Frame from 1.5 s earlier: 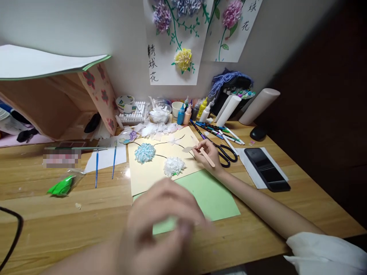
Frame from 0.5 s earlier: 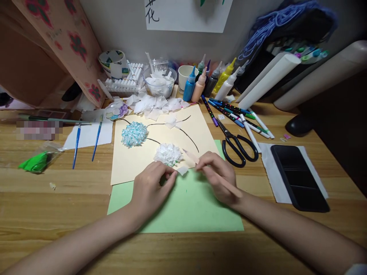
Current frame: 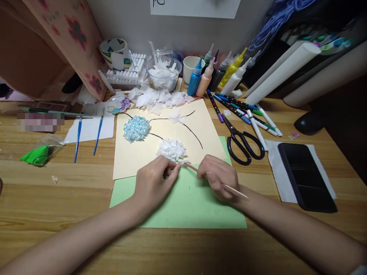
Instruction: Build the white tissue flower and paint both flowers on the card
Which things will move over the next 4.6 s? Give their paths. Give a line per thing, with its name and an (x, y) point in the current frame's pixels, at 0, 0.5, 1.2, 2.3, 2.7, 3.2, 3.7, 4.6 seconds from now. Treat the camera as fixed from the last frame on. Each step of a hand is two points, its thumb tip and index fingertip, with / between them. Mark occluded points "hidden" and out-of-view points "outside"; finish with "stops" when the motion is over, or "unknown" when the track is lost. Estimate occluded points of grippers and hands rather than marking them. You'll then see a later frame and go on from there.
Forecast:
wooden craft stick: (218, 183) (212, 173) (209, 171) (200, 150) (189, 136) (212, 150) (212, 157) (205, 151)
left hand: (176, 166)/(173, 172) (176, 169)/(167, 185) (175, 171)/(169, 184) (176, 172)/(171, 182) (174, 173)/(171, 182) (175, 174)/(170, 182) (174, 171)/(177, 165) (173, 171)/(178, 162)
right hand: (209, 172)/(201, 184) (201, 164)/(195, 174) (198, 160)/(194, 172) (185, 139)/(186, 158) (175, 127)/(181, 148) (203, 135)/(198, 157) (202, 143)/(197, 163) (196, 138)/(191, 156)

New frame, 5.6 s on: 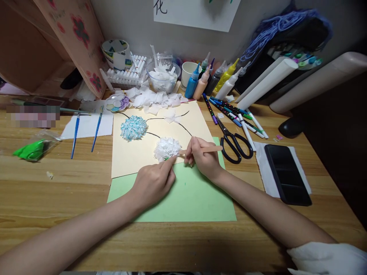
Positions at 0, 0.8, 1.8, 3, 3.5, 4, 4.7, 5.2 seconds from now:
wooden craft stick: (201, 150) (204, 140) (204, 141) (195, 159) (197, 156) (197, 165) (200, 160) (197, 159)
small white tissue piece: hidden hidden hidden (171, 177) (174, 164) (172, 163) (173, 159) hidden
left hand: (171, 169)/(175, 159) (146, 117)/(145, 114) (153, 108)/(154, 111) (165, 174)/(167, 177) (168, 161)/(167, 165) (166, 156)/(164, 158) (177, 176)/(170, 185) (176, 176)/(170, 184)
right hand: (192, 138)/(188, 155) (202, 126)/(196, 144) (206, 127)/(196, 145) (188, 148)/(183, 164) (190, 146)/(184, 162) (188, 156)/(184, 171) (192, 147)/(187, 164) (188, 148)/(184, 164)

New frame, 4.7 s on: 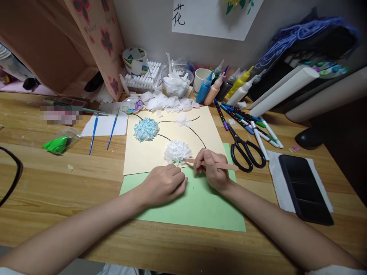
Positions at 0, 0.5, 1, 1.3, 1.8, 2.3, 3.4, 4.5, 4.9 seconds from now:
wooden craft stick: (211, 164) (208, 163) (208, 152) (215, 153) (219, 148) (219, 147) (208, 171) (208, 166) (209, 166)
left hand: (186, 179)/(178, 187) (185, 178)/(179, 186) (185, 178)/(178, 186) (184, 180)/(178, 187) (172, 122)/(173, 119) (177, 114)/(177, 120) (176, 163)/(176, 163) (182, 175)/(176, 181) (181, 174)/(175, 180)
right hand: (203, 151)/(197, 168) (199, 152)/(194, 167) (204, 138)/(198, 154) (212, 137)/(204, 155) (219, 135)/(212, 149) (219, 135)/(212, 149) (199, 160)/(194, 174) (198, 155)/(196, 170) (199, 155)/(197, 171)

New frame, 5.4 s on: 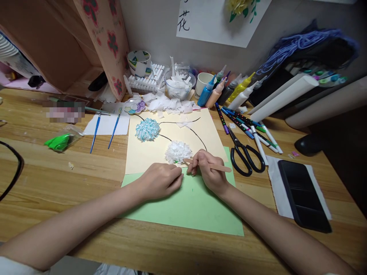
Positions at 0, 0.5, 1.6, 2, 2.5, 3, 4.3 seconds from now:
wooden craft stick: (207, 165) (208, 154) (220, 149) (213, 169) (215, 185) (201, 177) (193, 154)
small white tissue piece: hidden hidden hidden (171, 134) (178, 167) (178, 163) hidden
left hand: (181, 176)/(175, 182) (181, 176)/(174, 182) (175, 119)/(175, 122) (168, 129)/(165, 132) (172, 163)/(171, 167) (169, 158)/(166, 164) (165, 161)/(163, 169)
right hand: (198, 154)/(194, 168) (202, 141)/(196, 158) (223, 135)/(211, 150) (207, 155)/(202, 173) (206, 174)/(200, 188) (189, 169)/(189, 180) (179, 145)/(182, 164)

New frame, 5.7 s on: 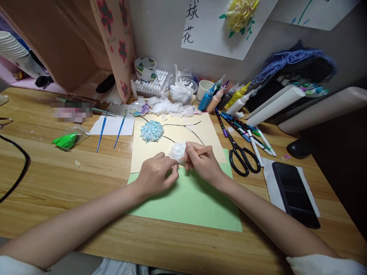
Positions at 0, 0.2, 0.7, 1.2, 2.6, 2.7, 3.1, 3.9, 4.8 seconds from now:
wooden craft stick: (197, 153) (197, 151) (199, 153) (199, 155) (199, 159) (199, 158) (195, 157) (214, 151) (209, 145)
left hand: (174, 167)/(177, 169) (173, 167)/(176, 166) (174, 168)/(177, 166) (173, 166)/(173, 169) (170, 166)/(169, 171) (171, 166)/(169, 171) (171, 167)/(169, 171) (170, 166)/(168, 173) (188, 124)/(185, 122)
right hand: (185, 143)/(186, 161) (186, 141)/(186, 159) (188, 143)/(187, 160) (187, 145)/(188, 163) (187, 149)/(188, 166) (187, 148)/(188, 165) (183, 147)/(186, 164) (204, 139)/(202, 156) (216, 134)/(211, 145)

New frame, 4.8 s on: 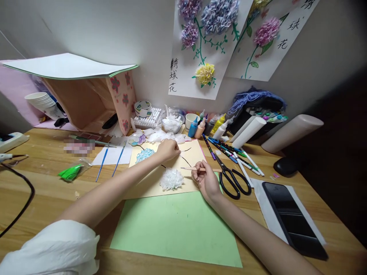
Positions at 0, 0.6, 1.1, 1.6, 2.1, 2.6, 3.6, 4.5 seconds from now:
wooden craft stick: (198, 169) (196, 183) (195, 183) (196, 183) (196, 182) (197, 181) (194, 189) (194, 191)
small white tissue piece: (181, 154) (181, 154) (181, 154) (181, 153) (182, 152) (175, 193) (172, 191) (170, 190)
left hand: (180, 150)/(178, 148) (169, 170)/(166, 173) (170, 173)/(169, 175) (178, 151)/(177, 154) (180, 151)/(179, 153) (174, 184)/(171, 188) (169, 188)/(169, 193) (159, 175)/(156, 184)
right hand: (202, 159)/(200, 169) (191, 171)/(189, 189) (190, 171)/(188, 188) (192, 169)/(189, 188) (192, 169)/(189, 187) (188, 170)/(186, 185) (186, 180)/(185, 196) (185, 181)/(184, 198)

